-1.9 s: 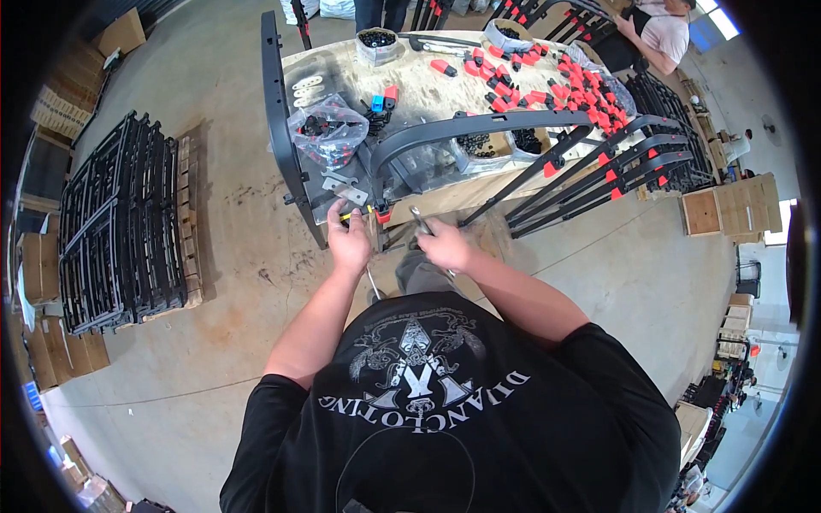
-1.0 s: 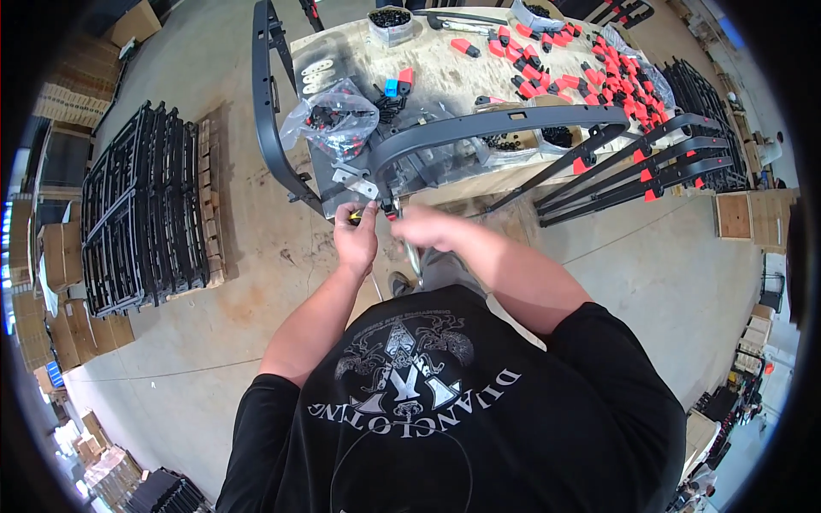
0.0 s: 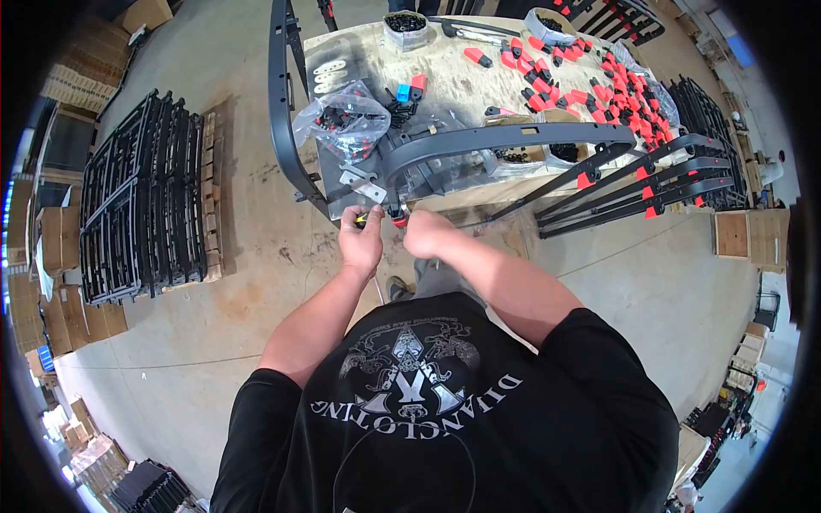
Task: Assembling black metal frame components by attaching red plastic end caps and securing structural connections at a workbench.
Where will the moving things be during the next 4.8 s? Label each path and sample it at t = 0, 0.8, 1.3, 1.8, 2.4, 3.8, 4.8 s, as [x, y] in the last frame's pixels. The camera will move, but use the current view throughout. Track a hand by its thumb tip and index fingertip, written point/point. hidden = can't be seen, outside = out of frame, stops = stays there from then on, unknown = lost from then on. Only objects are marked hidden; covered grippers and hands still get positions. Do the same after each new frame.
silver ratchet wrench: [408, 249] [414, 254] [414, 252] [413, 249] [410, 242] [527, 268] [577, 188]
yellow and black T-handle hex key: [363, 222] [360, 222] [363, 219] [362, 221] [361, 224] [333, 223] [597, 188]
left hand: [374, 208]/[370, 212] [374, 212]/[368, 216] [376, 208]/[370, 212] [376, 210]/[370, 213] [390, 240]/[372, 233] [358, 214]/[355, 223] [589, 197]/[585, 191]
right hand: [407, 242]/[414, 242] [401, 249]/[404, 251] [398, 243]/[407, 237] [394, 250]/[416, 226] [400, 260]/[419, 234] [520, 264]/[519, 268] [601, 193]/[585, 186]

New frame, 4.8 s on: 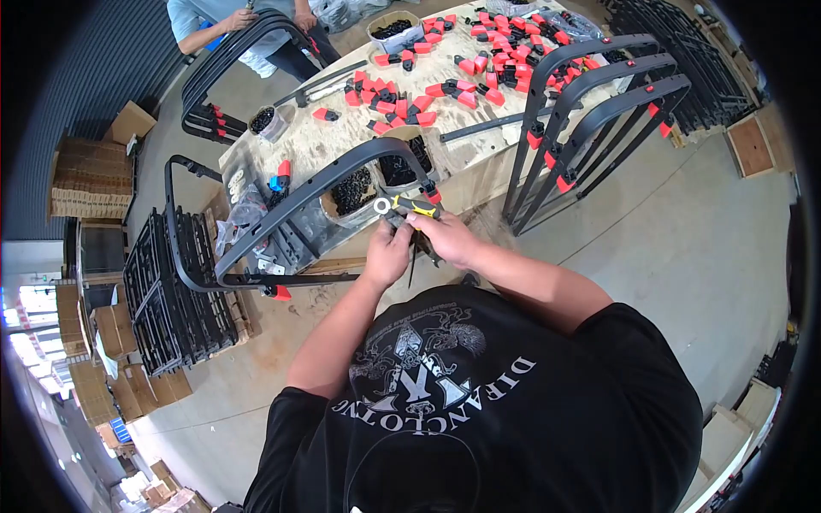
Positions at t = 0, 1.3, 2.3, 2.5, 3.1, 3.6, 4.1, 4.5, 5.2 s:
silver ratchet wrench: [391, 221] [420, 222] [429, 229] [417, 210] [436, 229] [424, 206] [441, 227] [439, 221] [440, 228]
yellow and black T-handle hex key: [416, 209] [446, 183] [452, 181] [454, 177] stops
left hand: [409, 223]/[411, 216] [426, 205]/[429, 202] [437, 221]/[424, 223] [432, 198]/[439, 203] [445, 226]/[438, 228] [448, 212]/[449, 220] [446, 223]/[434, 229] [447, 223]/[435, 222] [445, 219]/[444, 226]
right hand: [414, 215]/[402, 213] [454, 165]/[449, 179] [446, 166]/[454, 186] [452, 165]/[456, 177] [450, 174]/[460, 184] [440, 182]/[464, 185] stops

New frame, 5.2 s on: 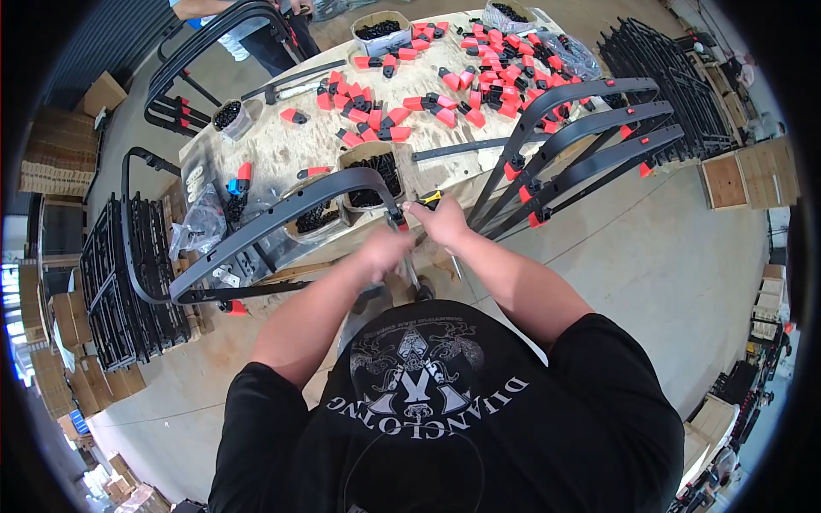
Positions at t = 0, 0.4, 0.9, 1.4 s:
silver ratchet wrench: [405, 255] [403, 246] [410, 252] [386, 265]
left hand: [412, 246]/[410, 253] [413, 241]/[411, 251] [411, 246]/[396, 241] [390, 248]/[387, 252]
right hand: [408, 208]/[433, 206] [408, 209]/[431, 206] [420, 236]/[432, 228] [424, 214]/[437, 191]

